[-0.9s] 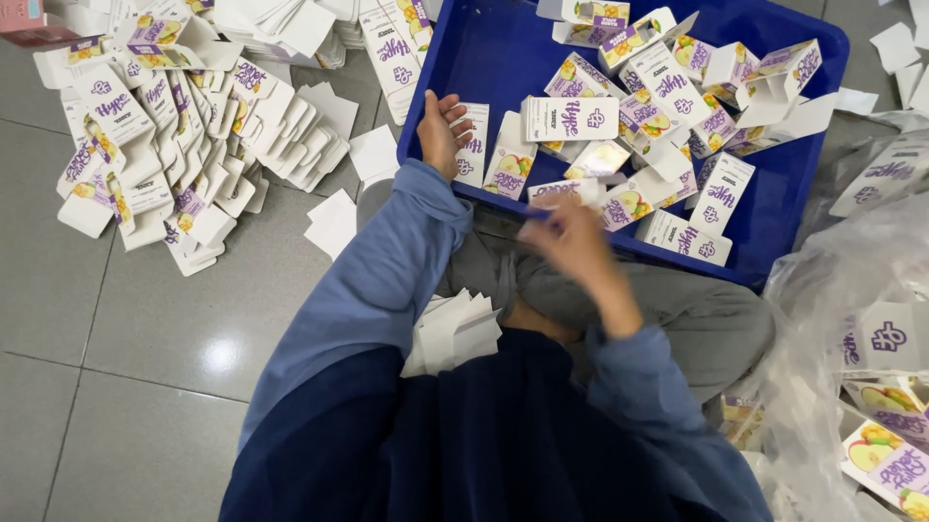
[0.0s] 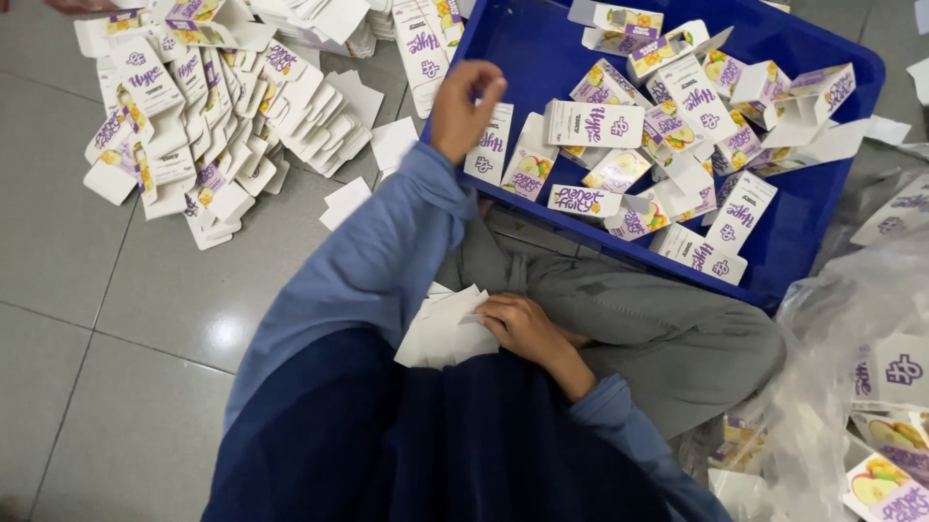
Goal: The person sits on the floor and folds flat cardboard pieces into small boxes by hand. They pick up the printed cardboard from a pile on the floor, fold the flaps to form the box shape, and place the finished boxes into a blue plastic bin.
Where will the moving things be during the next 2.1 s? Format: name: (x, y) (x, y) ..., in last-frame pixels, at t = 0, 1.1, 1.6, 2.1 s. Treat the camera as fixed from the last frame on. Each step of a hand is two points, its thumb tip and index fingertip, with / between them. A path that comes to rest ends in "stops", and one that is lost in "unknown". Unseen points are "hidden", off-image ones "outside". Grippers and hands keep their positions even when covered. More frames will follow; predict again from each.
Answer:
flat printed cardboard carton: (286, 65) (286, 65) (294, 67) (521, 115)
left hand: (499, 85)/(498, 79) (313, 91)/(288, 79) (302, 91)/(296, 101) (449, 95)/(430, 120)
right hand: (485, 321)/(476, 312) (484, 327)/(480, 317) (486, 328)/(481, 321) (535, 273)/(571, 188)

